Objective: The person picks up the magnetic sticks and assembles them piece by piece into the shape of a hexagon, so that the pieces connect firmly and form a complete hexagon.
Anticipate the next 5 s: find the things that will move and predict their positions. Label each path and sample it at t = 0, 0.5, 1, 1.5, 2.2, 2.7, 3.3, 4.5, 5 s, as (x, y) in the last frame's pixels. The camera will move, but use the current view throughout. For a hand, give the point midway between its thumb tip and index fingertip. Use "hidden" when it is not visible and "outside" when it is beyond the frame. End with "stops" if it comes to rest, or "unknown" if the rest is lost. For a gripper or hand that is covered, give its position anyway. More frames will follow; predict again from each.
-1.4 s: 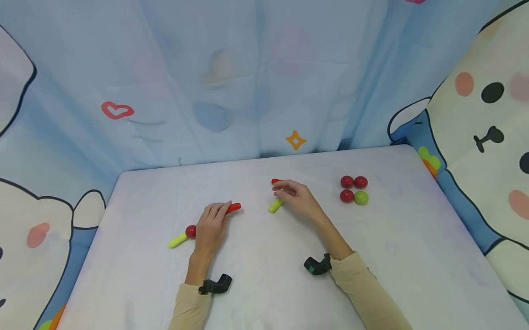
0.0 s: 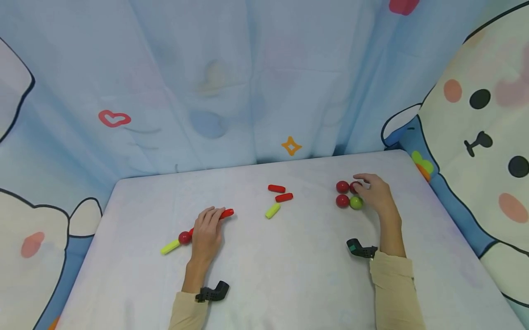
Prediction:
red magnetic ball: (355, 187) (359, 185) (364, 176) (273, 189) (253, 211) (249, 215) (241, 218) (229, 216) (230, 218)
left hand: (240, 213) (242, 214) (242, 213) (244, 213) (249, 216) (251, 219) (247, 218) (243, 212) (248, 215)
right hand: (365, 179) (366, 183) (370, 170) (289, 184) (267, 206) (265, 211) (288, 193) (287, 197) (283, 209)

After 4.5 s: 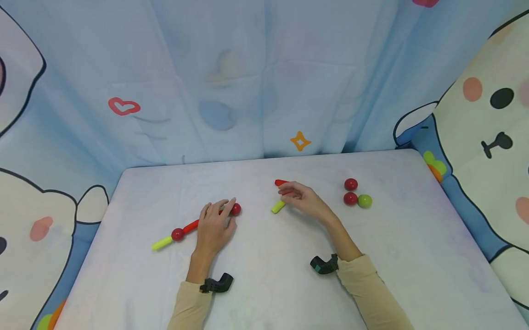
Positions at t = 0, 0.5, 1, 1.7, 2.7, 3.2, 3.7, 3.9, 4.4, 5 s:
magnetic stick-and-ball chain: (191, 226) (192, 228) (192, 227) (191, 227) (192, 225) (182, 228) (178, 229) stops
yellow-green magnetic stick: (279, 206) (278, 206) (277, 208) (260, 209) (251, 210) (240, 211) (237, 211) stops
right hand: (294, 193) (290, 205) (288, 208) (274, 206) (265, 207) (269, 202) stops

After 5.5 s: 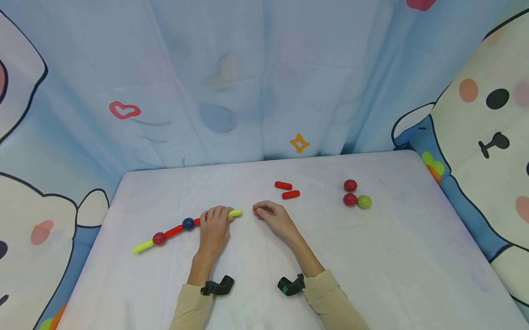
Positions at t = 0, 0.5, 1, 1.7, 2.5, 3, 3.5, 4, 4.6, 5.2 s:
green magnetic ball: (365, 202) (365, 202) (365, 202) (365, 202) (365, 202) (365, 202) (366, 201) (370, 181) (355, 177) (334, 181)
right hand: (269, 207) (281, 201) (319, 185) (373, 182) (371, 191) (370, 197) (370, 199) (377, 177) (364, 174) (344, 178)

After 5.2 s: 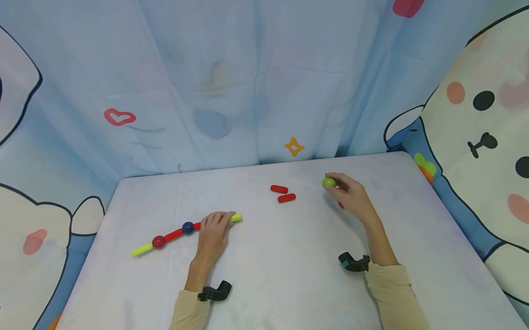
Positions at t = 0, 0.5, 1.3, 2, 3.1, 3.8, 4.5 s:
magnetic stick-and-ball chain: (174, 236) (174, 235) (173, 236) (184, 235) (189, 238) (188, 239) (182, 240)
yellow-green magnetic stick: (236, 218) (236, 218) (238, 221) (249, 225) (254, 227) (254, 228) (247, 224)
green magnetic ball: (329, 183) (317, 187) (282, 209) (268, 221) (266, 224) (267, 225) (259, 222)
left hand: (250, 216) (250, 216) (252, 219) (263, 223) (267, 226) (268, 227) (261, 223)
right hand: (339, 180) (326, 185) (293, 208) (280, 218) (278, 222) (278, 223) (284, 215)

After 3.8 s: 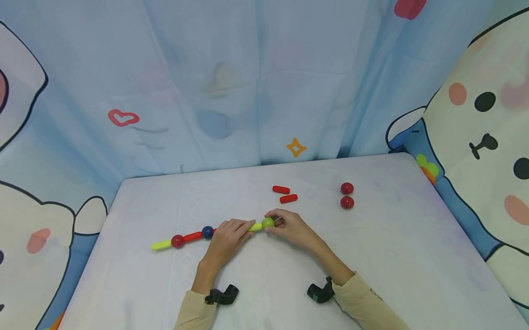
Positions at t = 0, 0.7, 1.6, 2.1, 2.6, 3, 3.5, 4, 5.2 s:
magnetic stick-and-ball chain: (193, 237) (187, 237) (177, 239) (176, 240) (176, 240) (176, 240) (176, 240) (175, 240) (172, 242)
yellow-green magnetic stick: (256, 227) (249, 223) (243, 228) (241, 228) (242, 229) (242, 229) hidden hidden hidden
green magnetic ball: (269, 224) (260, 221) (252, 226) (251, 225) (251, 225) (251, 225) (250, 225) (250, 223) (246, 224)
red magnetic stick: (288, 198) (288, 198) (287, 199) (290, 205) (286, 212) (287, 210) (269, 215) (266, 220) (260, 222)
right hand: (279, 222) (285, 214) (301, 206) (304, 206) (303, 213) (302, 210) (286, 214) (284, 218) (281, 219)

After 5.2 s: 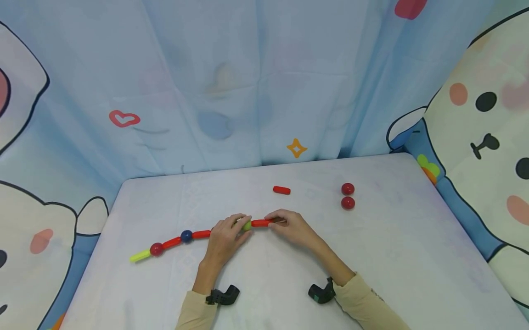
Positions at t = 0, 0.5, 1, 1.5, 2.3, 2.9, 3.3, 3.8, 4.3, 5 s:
magnetic stick-and-ball chain: (172, 243) (163, 245) stops
red magnetic ball: (348, 203) (348, 203) (348, 203) (348, 203) (347, 203) (340, 203) (290, 209) (274, 216) (269, 222) (268, 226)
right hand: (281, 220) (307, 199) (346, 184) (360, 182) (357, 198) (346, 200) (301, 207) (287, 213) (280, 221) (279, 225)

